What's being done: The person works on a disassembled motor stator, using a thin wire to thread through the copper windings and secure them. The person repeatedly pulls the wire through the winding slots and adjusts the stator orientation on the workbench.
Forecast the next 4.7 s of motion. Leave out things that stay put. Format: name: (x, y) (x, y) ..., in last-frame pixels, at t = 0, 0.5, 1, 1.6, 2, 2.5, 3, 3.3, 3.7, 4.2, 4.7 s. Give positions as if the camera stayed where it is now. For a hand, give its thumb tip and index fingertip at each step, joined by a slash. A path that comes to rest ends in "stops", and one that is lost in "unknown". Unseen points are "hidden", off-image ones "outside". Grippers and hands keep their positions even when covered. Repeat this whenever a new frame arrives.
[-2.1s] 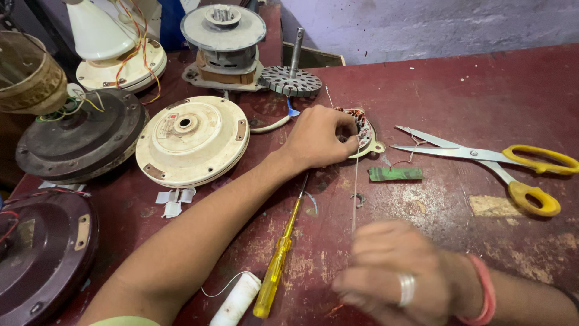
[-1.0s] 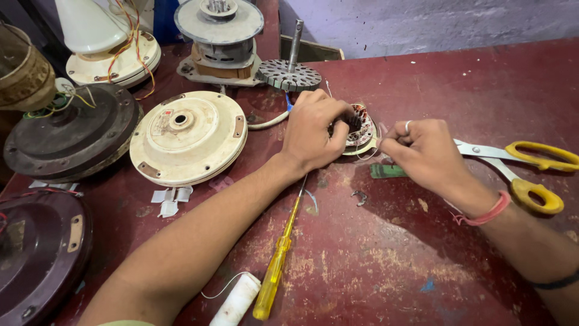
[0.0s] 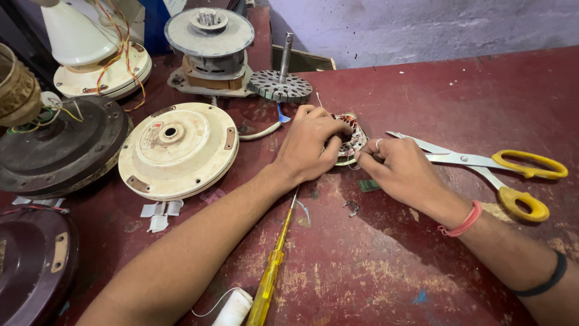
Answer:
thin white lacing thread: (356, 163) (353, 162) (353, 162) (380, 144) (375, 140) (360, 141) (363, 140) (370, 147) (343, 193) (349, 185) (335, 182)
left hand: (336, 139)/(347, 132) (344, 138)/(350, 134) (341, 138)/(342, 138) (318, 108)/(319, 115) (334, 117)/(334, 119) (351, 131)/(349, 125) (355, 152)/(345, 141) (331, 147)/(337, 135) (344, 154)/(350, 126) (349, 156)/(350, 139) (336, 140)/(340, 130)
right hand: (360, 156)/(367, 165) (354, 153)/(359, 151) (355, 152)/(361, 156) (401, 145)/(399, 151) (384, 138)/(367, 129) (362, 147)/(358, 146) (371, 137)/(387, 150) (384, 144)/(399, 160) (316, 305)/(344, 292) (336, 262)/(359, 273) (366, 237)/(360, 243)

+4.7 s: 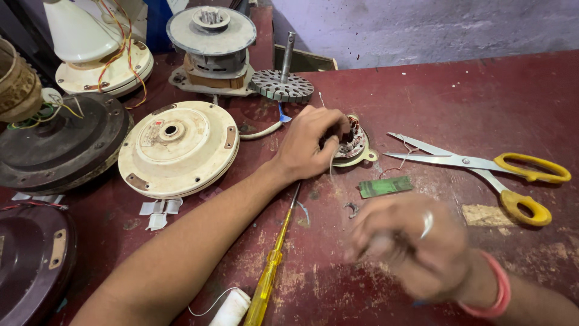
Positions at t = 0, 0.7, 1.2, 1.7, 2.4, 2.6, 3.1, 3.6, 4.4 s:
thin white lacing thread: (334, 181) (374, 174) (366, 151) (356, 153) (386, 113) (403, 123) (355, 171) (349, 166) (408, 142)
left hand: (335, 140)/(340, 130) (346, 152)/(343, 140) (348, 153)/(347, 142) (347, 150)/(343, 145) (351, 152)/(357, 137) (350, 152)/(358, 134) (343, 152)/(344, 142) (340, 151)/(339, 144) (354, 171)/(353, 162)
right hand: (364, 237)/(357, 243) (375, 202)/(383, 214) (368, 154)/(373, 157) (358, 157)/(366, 163) (415, 121)/(404, 127) (462, 92)/(447, 105) (372, 214)/(372, 211) (323, 237)/(338, 234) (459, 91)/(450, 98)

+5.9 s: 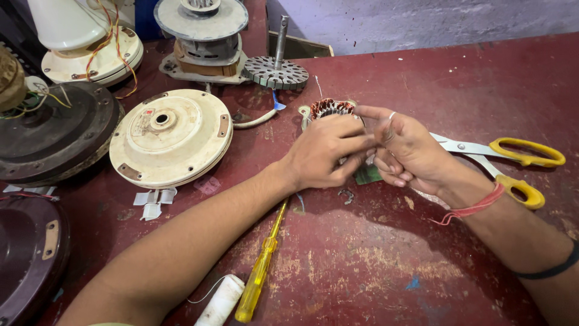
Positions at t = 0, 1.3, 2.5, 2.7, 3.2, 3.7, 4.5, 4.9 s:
thin white lacing thread: (375, 145) (356, 163) (356, 165) (356, 165) (350, 166) (351, 124) (349, 133) (355, 120)
left hand: (362, 158)/(374, 143) (332, 113)/(340, 103) (339, 125)/(341, 121) (339, 125)/(349, 116) (327, 110)/(329, 101) (342, 118)/(339, 113) (339, 130)/(347, 111) (360, 148)/(348, 129)
right hand: (385, 121)/(358, 115) (376, 127)/(373, 126) (359, 135)/(359, 130) (358, 135)/(358, 129) (361, 137)/(362, 137) (354, 136)/(347, 122) (358, 139)/(366, 143) (362, 129)/(367, 131)

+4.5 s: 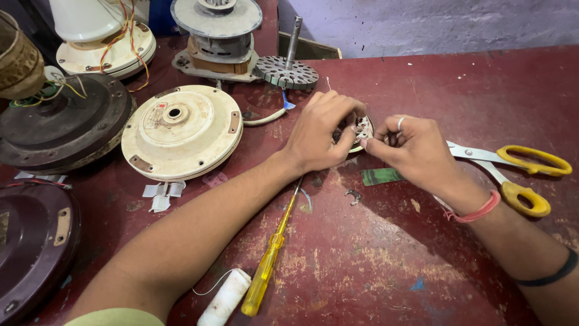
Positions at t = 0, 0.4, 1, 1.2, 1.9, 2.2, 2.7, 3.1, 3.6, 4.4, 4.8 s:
thin white lacing thread: (360, 134) (367, 121) (368, 127) (369, 128) (368, 134) (366, 139) (364, 142) (356, 163) (361, 181) (359, 183) (404, 97)
left hand: (350, 130)/(359, 112) (371, 150)/(359, 130) (362, 133)/(365, 123) (362, 134)/(364, 123) (360, 123)/(360, 116) (354, 117)/(353, 114) (363, 126)/(353, 126) (339, 122)/(349, 111) (344, 127)/(351, 118) (356, 132)/(357, 118) (351, 130)/(349, 117)
right hand: (368, 141)/(376, 145) (372, 130)/(377, 133) (373, 126)/(374, 125) (376, 122)/(377, 122) (368, 139)/(370, 136) (363, 152)/(370, 149) (358, 155)/(370, 154) (341, 215)/(357, 210) (361, 280)/(378, 275) (361, 288)/(370, 292) (408, 111)/(414, 104)

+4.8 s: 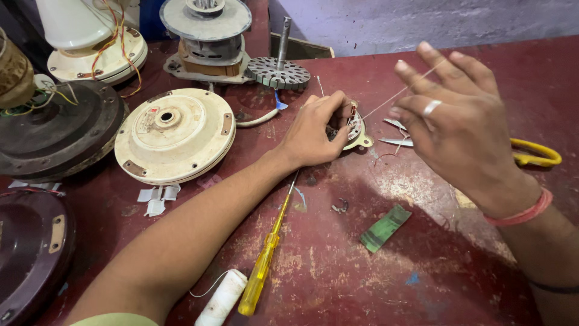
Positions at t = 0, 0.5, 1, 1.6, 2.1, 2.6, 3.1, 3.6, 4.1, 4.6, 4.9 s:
thin white lacing thread: (396, 95) (375, 156) (367, 127) (359, 134) (357, 126) (354, 135) (355, 135) (356, 131) (355, 145) (375, 129) (380, 128)
left hand: (346, 129)/(343, 117) (351, 131)/(348, 119) (348, 133)/(344, 120) (351, 132)/(346, 125) (350, 130)/(355, 113) (348, 132)/(347, 117) (352, 134)/(347, 132) (350, 132)/(343, 132) (350, 133)/(346, 131) (353, 138)/(360, 124) (351, 139)/(360, 130)
right hand: (400, 108)/(406, 101) (394, 193)/(390, 203) (369, 144)/(370, 127) (357, 149)/(371, 146) (355, 160)/(368, 150) (354, 159)/(366, 151) (351, 164)/(368, 156) (350, 164)/(365, 155) (359, 155)/(367, 151) (385, 127)/(379, 121) (416, 112)/(404, 110)

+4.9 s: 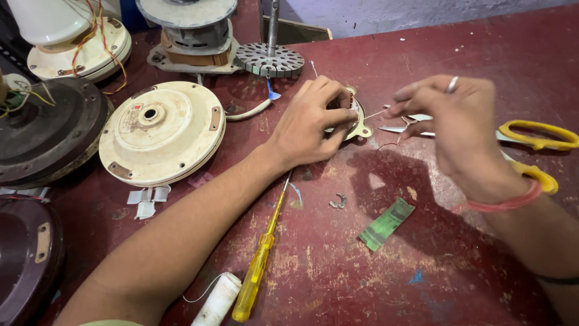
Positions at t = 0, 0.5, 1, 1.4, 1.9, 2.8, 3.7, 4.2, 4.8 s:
thin white lacing thread: (375, 114) (402, 110) (383, 126) (357, 156) (360, 143) (359, 128) (357, 125) (355, 117) (371, 134)
left hand: (345, 128)/(354, 118) (348, 147)/(352, 137) (357, 171)/(361, 159) (328, 107)/(334, 79) (357, 138)/(352, 125) (358, 134)/(356, 122) (348, 128)/(360, 102) (348, 133)/(367, 90) (339, 114)/(352, 88)
right hand: (413, 95)/(400, 94) (469, 59)/(452, 58) (411, 86)/(400, 79) (393, 103)/(382, 103) (376, 127)/(367, 128) (362, 142)/(370, 117) (360, 141)/(364, 119) (363, 131)/(371, 101) (389, 120)/(382, 106)

